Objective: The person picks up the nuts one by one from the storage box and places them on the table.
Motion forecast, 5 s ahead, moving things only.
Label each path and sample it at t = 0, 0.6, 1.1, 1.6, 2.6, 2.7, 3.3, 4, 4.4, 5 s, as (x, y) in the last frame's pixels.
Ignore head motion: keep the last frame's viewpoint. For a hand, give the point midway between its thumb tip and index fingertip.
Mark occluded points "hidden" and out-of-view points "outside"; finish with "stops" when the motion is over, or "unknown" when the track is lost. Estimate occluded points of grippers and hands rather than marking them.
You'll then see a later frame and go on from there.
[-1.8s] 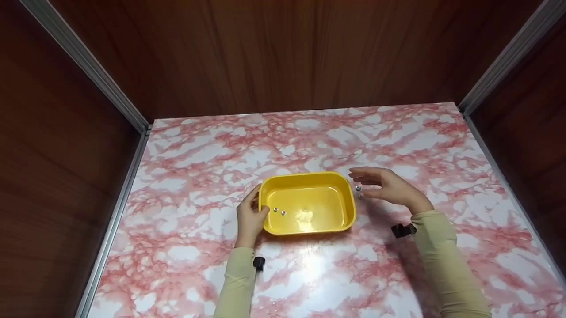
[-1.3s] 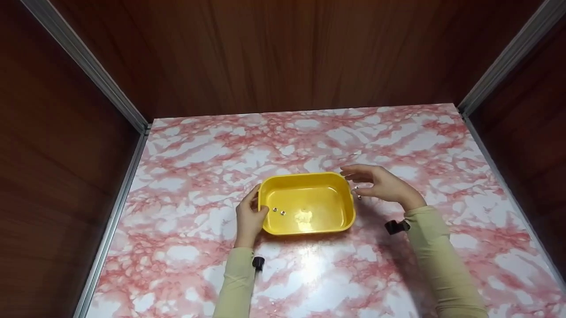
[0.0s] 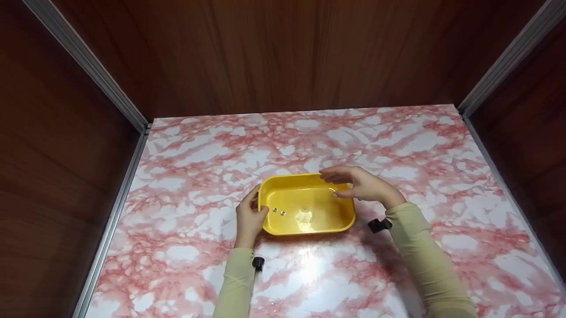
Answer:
right hand: (331, 180) (324, 183) (317, 186) (311, 185) (300, 186) (300, 186) (296, 190) (293, 195) (291, 202) (289, 208)

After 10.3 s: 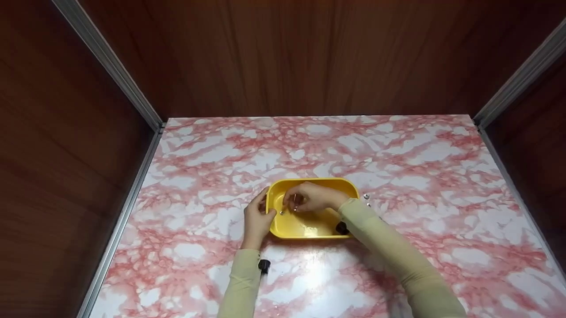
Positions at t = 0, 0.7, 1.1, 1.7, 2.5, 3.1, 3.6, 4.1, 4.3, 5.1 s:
small metal nut: (295, 209) (295, 206) (297, 203) (303, 200) (316, 198) (326, 200) (340, 202) (349, 203) (352, 204) (366, 207)
right hand: (295, 205) (295, 200) (296, 198) (301, 195) (315, 193) (325, 192) (339, 193) (349, 195) (352, 196) (365, 198)

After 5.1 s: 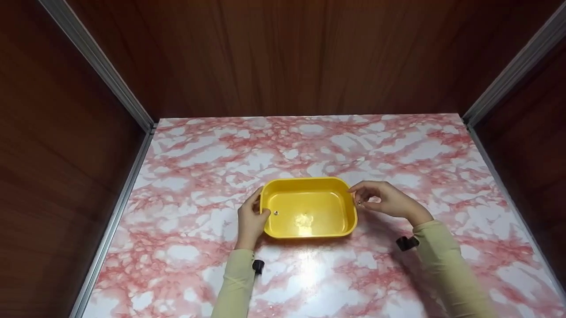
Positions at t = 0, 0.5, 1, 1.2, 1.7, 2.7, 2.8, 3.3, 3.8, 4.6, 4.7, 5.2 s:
small metal nut: (359, 205) (364, 209) (366, 214) (365, 214) (366, 216) (364, 215) stops
right hand: (358, 196) (364, 199) (368, 205) (367, 207) (366, 209) (364, 208) (364, 208) (366, 208) (366, 207) (367, 202) stops

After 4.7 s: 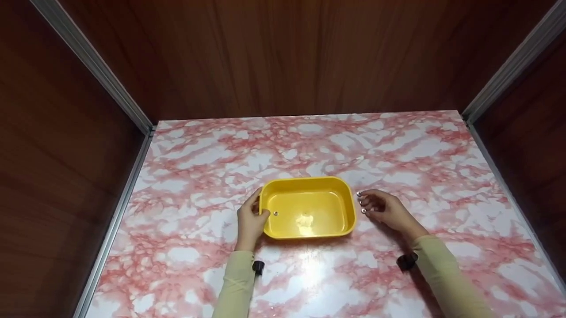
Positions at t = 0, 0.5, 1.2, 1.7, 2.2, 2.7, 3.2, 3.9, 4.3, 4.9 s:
right hand: (367, 201) (366, 201) (373, 199) (376, 197) (375, 197) (374, 191) (368, 187) (357, 188) (352, 188) (340, 189)

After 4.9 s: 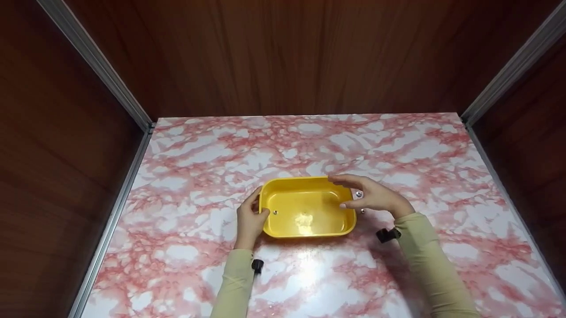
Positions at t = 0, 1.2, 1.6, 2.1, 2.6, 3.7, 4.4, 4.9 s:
right hand: (340, 189) (323, 193) (319, 193) (315, 194) (311, 193) (305, 193) (297, 197) (294, 198)

